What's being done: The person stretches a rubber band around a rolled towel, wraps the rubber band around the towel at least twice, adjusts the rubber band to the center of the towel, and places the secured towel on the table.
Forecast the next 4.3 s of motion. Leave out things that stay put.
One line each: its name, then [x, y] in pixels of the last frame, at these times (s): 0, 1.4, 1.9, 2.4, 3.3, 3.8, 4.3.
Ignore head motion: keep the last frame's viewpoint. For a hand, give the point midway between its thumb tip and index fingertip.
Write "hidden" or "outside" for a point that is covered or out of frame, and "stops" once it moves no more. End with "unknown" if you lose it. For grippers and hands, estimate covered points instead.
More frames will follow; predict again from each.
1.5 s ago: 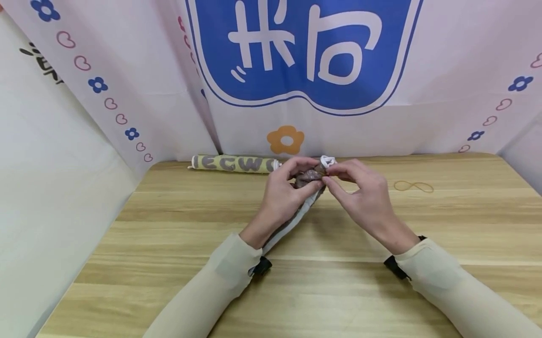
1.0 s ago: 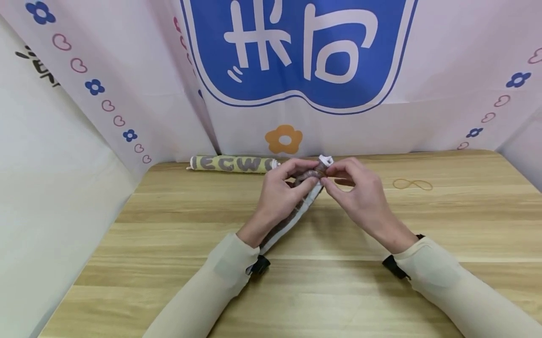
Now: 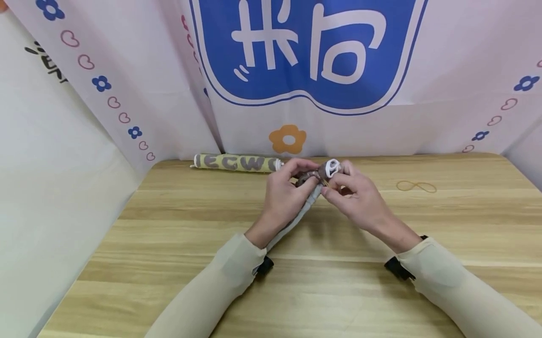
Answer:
brown rolled towel with white trim: [298, 216] [301, 222] [301, 223] [325, 250] [330, 250] [345, 240] [345, 241]
yellow rubber band: [324, 182] [331, 172] [334, 175] [328, 187] [314, 187] stops
left hand: [309, 171] [321, 171] [311, 168] [312, 174] [300, 168] [299, 161] [306, 170]
right hand: [320, 194] [324, 174] [325, 183] [321, 192] [312, 193] stops

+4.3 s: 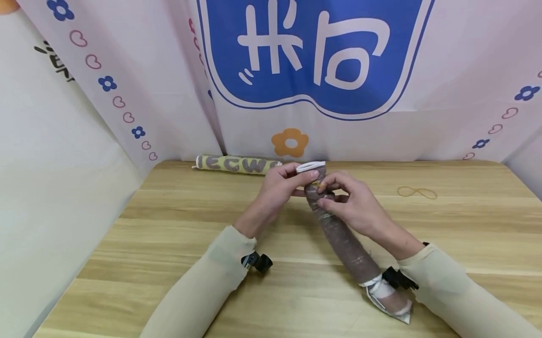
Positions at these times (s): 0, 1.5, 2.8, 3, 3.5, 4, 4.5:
yellow rubber band: [318, 189] [313, 196] [324, 183] [325, 188] [316, 192] [326, 186] [324, 178]

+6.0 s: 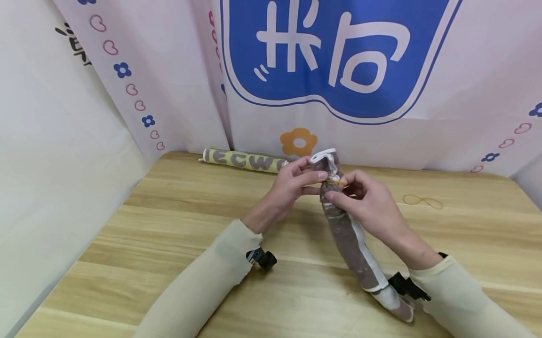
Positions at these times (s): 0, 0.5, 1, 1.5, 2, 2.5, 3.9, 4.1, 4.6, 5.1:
brown rolled towel with white trim: [350, 238] [349, 241] [347, 240] [339, 248] [342, 237] [342, 237] [323, 217] [323, 219] [335, 219] [342, 217]
yellow rubber band: [337, 183] [327, 186] [321, 195] [325, 195] [328, 190] [320, 196] [332, 170] [334, 172] [331, 174] [326, 175]
left hand: [318, 170] [314, 174] [312, 175] [313, 176] [314, 172] [311, 174] [318, 155] [320, 156] [321, 159] [319, 160]
right hand: [325, 193] [322, 195] [331, 200] [318, 207] [320, 197] [322, 203] [321, 179] [320, 178] [325, 180] [325, 181]

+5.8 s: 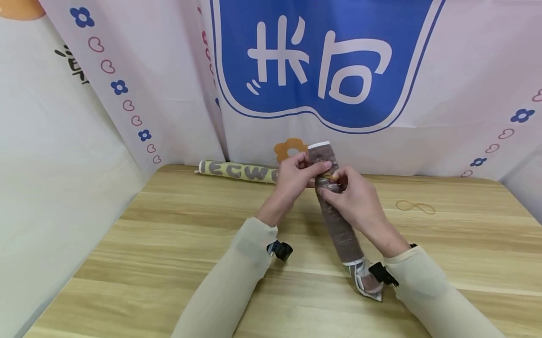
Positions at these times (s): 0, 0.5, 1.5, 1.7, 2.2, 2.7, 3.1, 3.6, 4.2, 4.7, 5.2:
brown rolled towel with white trim: [339, 223] [335, 221] [337, 224] [334, 219] [332, 216] [335, 216] [341, 217] [340, 210] [337, 212] [335, 209] [328, 216]
yellow rubber band: [328, 177] [323, 181] [329, 184] [327, 177] [326, 175] [319, 184] [326, 180] [327, 176] [321, 186] [327, 178] [326, 175]

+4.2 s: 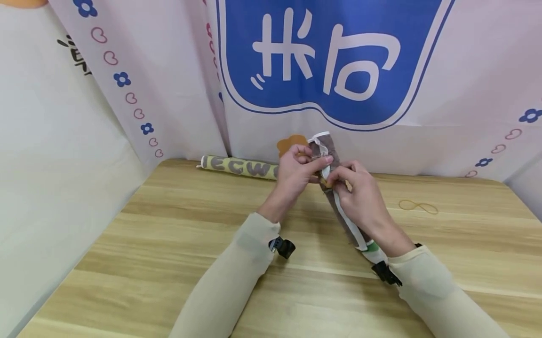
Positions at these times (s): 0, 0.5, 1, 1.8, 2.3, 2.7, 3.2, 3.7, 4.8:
brown rolled towel with white trim: [340, 210] [338, 207] [331, 213] [332, 216] [329, 211] [331, 211] [328, 213] [326, 207] [328, 212]
yellow rubber band: [324, 183] [331, 175] [330, 172] [331, 178] [330, 171] [323, 181] [329, 183] [331, 171] [326, 181]

